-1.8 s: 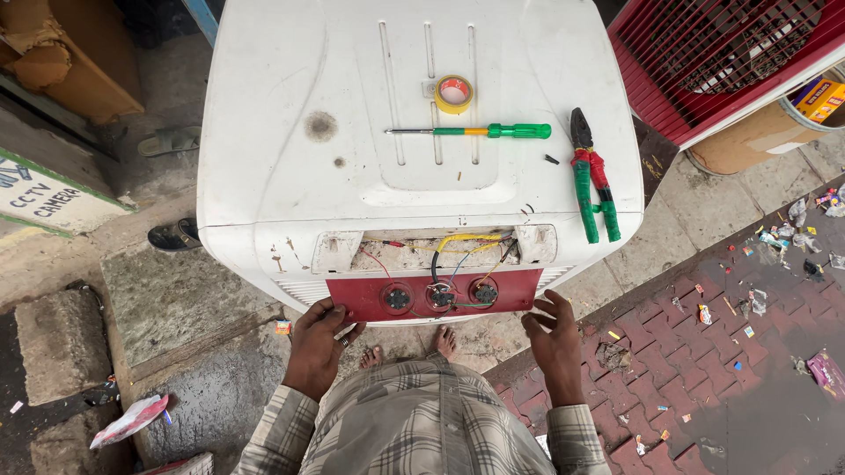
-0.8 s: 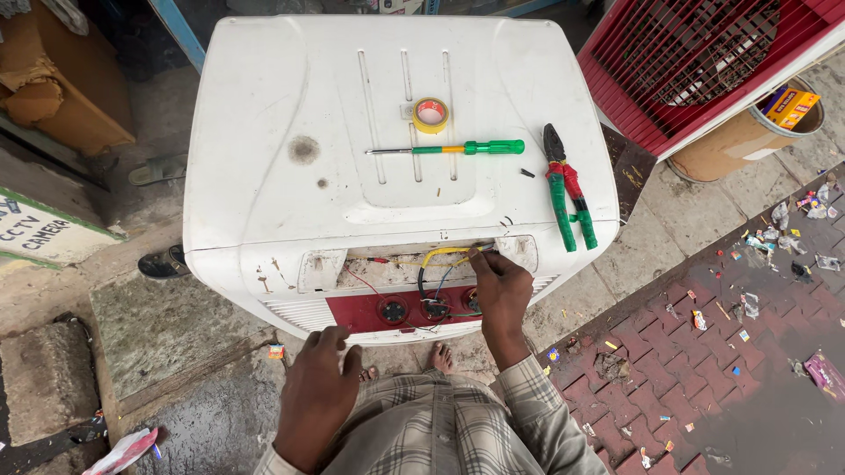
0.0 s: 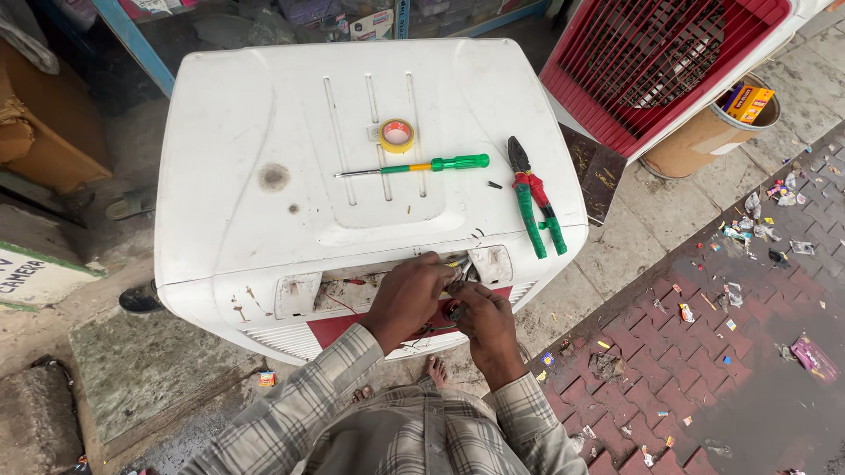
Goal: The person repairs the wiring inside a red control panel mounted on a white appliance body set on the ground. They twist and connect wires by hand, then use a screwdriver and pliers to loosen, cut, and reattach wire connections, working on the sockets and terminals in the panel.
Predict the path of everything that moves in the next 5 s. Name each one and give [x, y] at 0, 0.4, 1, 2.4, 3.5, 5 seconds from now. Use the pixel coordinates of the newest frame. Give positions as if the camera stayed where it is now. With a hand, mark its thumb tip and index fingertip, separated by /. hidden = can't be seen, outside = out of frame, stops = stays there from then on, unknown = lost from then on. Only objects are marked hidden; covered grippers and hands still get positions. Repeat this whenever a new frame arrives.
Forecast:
left hand: [444, 281]/[450, 279] [450, 278]/[445, 279] [464, 300]/[452, 308] [482, 308]/[479, 307] [470, 293]/[467, 293] [474, 289]/[474, 289]
right hand: [457, 289]/[458, 291] [459, 296]/[454, 292] [465, 303]/[471, 286] [500, 311]/[501, 303] [552, 317]/[533, 334] [518, 299]/[520, 297]

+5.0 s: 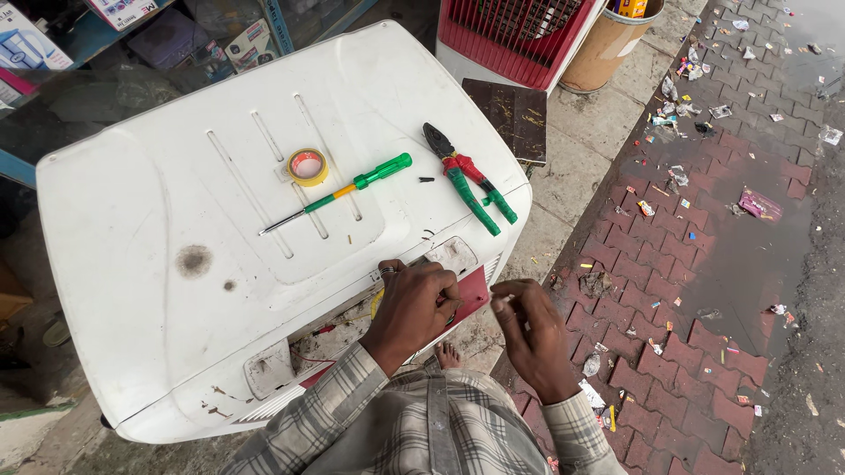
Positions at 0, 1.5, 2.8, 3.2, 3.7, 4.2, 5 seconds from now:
green and red pliers: [462, 170] [518, 206] [479, 332] [474, 325] [473, 326] [473, 326] [475, 340]
left hand: [450, 301]/[449, 302] [443, 313]/[439, 309] [429, 304]/[433, 305] [431, 309]/[435, 312] [428, 306]/[427, 305] stops
right hand: [495, 299]/[496, 294] [524, 262]/[527, 250] [513, 383]/[483, 361] [507, 377]/[479, 360] [505, 381]/[478, 361] [503, 382]/[479, 360] [513, 398]/[483, 374]

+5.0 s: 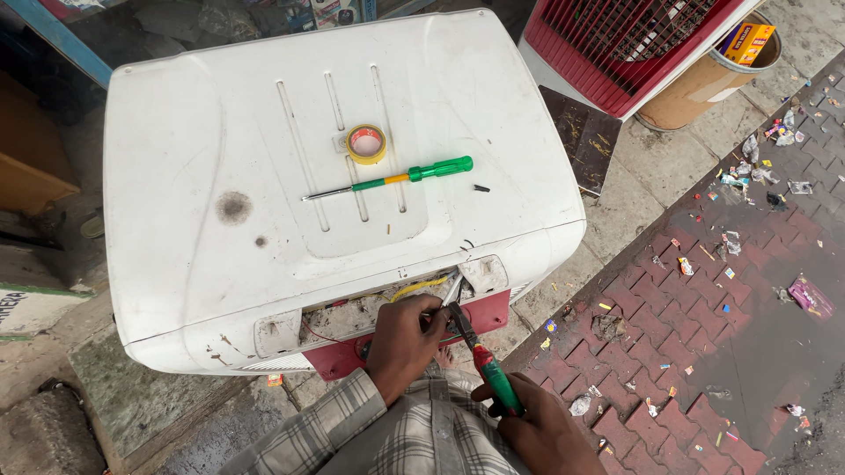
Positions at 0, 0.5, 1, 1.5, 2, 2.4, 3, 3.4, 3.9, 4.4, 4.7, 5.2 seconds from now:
green and red pliers: [482, 358] [481, 358] [482, 357] [482, 357] [480, 353] [486, 352] [487, 351] [488, 351] [517, 326] [525, 318] [525, 331] [506, 360]
left hand: [446, 312]/[443, 309] [441, 315]/[443, 310] [445, 311]/[444, 311] [444, 311]/[444, 316] [440, 309]/[443, 311] [445, 307]/[444, 311] [446, 306]/[443, 310] [445, 306]/[442, 312] [450, 317]/[450, 317] [461, 314]/[452, 309] [457, 309]/[457, 308] [460, 308]/[460, 305]
right hand: [504, 427]/[480, 393] [507, 430]/[480, 391] [506, 427]/[480, 392] [505, 426]/[479, 394] [505, 423]/[476, 389] [509, 423]/[487, 391] [510, 421]/[489, 388] [509, 417]/[490, 402] [559, 355]/[545, 339] [581, 339]/[576, 346] [581, 361]/[569, 352] [554, 422]/[560, 420]

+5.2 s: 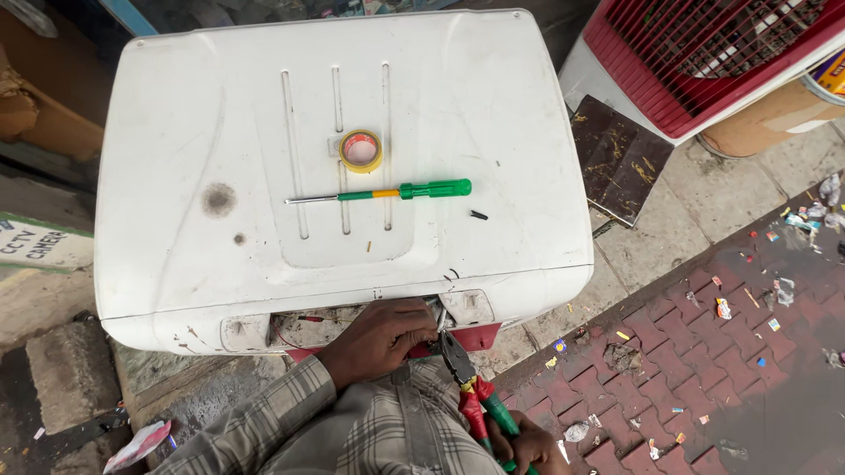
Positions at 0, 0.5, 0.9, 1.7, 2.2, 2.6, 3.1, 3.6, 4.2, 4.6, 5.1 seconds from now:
green and red pliers: [475, 393] [723, 374] [493, 387] [472, 366] [477, 356] [481, 352] [494, 348] [494, 339] [492, 347] [562, 345] [508, 349]
white electrical cable: [441, 317] [431, 320] [429, 315] [427, 308] [420, 308] [427, 309] [429, 312] [431, 311] [434, 312] stops
left hand: [429, 336]/[431, 333] [414, 333]/[415, 331] [412, 336]/[409, 324] [412, 324]/[410, 317] [413, 327]/[410, 317] [416, 328]/[412, 316] [416, 332]/[413, 322] [417, 342]/[422, 315] [412, 346]/[420, 320] [421, 339]/[417, 330] [426, 335]/[425, 335]
right hand: [511, 470]/[517, 470] [695, 416]/[690, 408] [514, 466]/[488, 416] [500, 430]/[483, 374] [513, 415]/[493, 366] [525, 408]/[498, 359] [540, 396]/[515, 351] [535, 378]/[518, 331] [551, 385]/[522, 362] [616, 399]/[580, 380] [564, 396]/[526, 354]

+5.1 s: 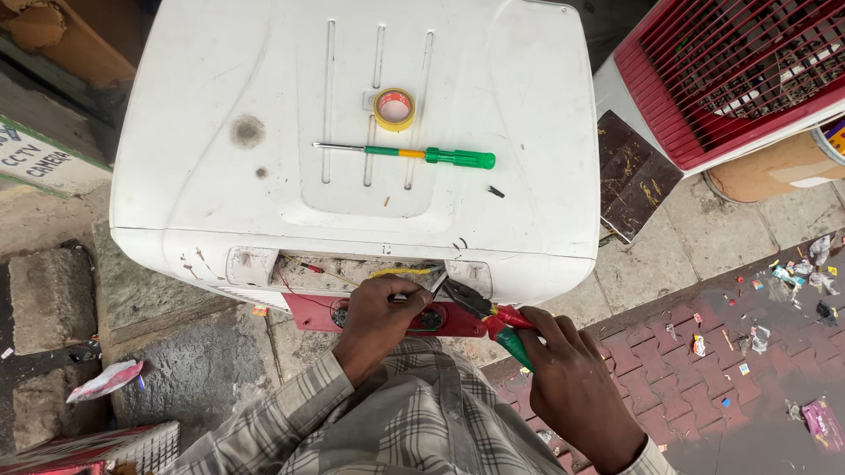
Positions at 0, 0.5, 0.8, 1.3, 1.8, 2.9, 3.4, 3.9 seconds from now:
green and red pliers: [502, 321] [496, 308] [491, 292] [498, 304] [468, 332] [455, 336] [449, 338] [436, 332]
left hand: [424, 297]/[422, 298] [424, 297]/[424, 292] [426, 296]/[425, 294] [436, 302]/[430, 295] [424, 278]/[422, 296] [415, 270]/[420, 297] [424, 276]/[421, 293] [412, 266]/[418, 293]
right hand: [548, 371]/[518, 328] [540, 349]/[524, 305] [543, 319]/[541, 301] [555, 334]/[528, 306] [475, 374]/[478, 361] [466, 404]/[446, 357] [453, 403]/[444, 380] [422, 396]/[420, 384]

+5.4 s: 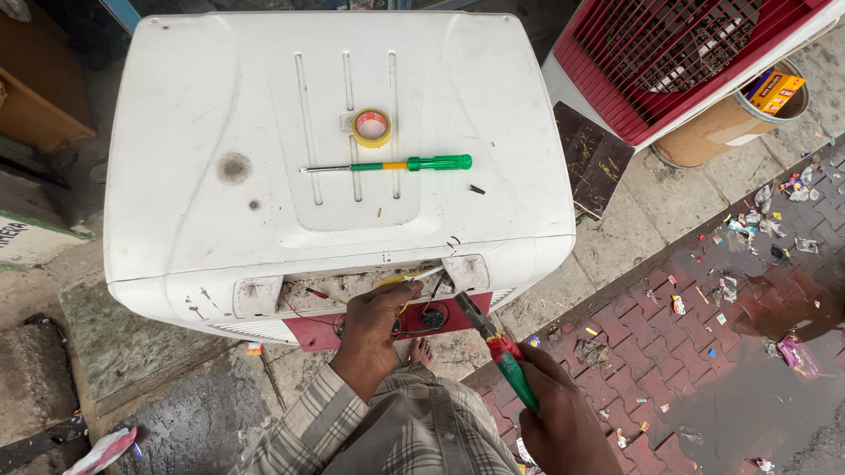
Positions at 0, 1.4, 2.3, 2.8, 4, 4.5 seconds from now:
green and red pliers: [502, 348] [459, 326] [455, 329] [495, 333] [459, 327] [445, 330]
left hand: [409, 285]/[414, 283] [429, 281]/[433, 286] [436, 291]/[430, 309] [426, 296]/[434, 303] [423, 273]/[433, 289] [421, 270]/[431, 285]
right hand: [534, 407]/[510, 352] [465, 381]/[459, 367] [438, 381]/[442, 373] [507, 390]/[491, 343] [465, 389]/[462, 377] [430, 392]/[440, 382]

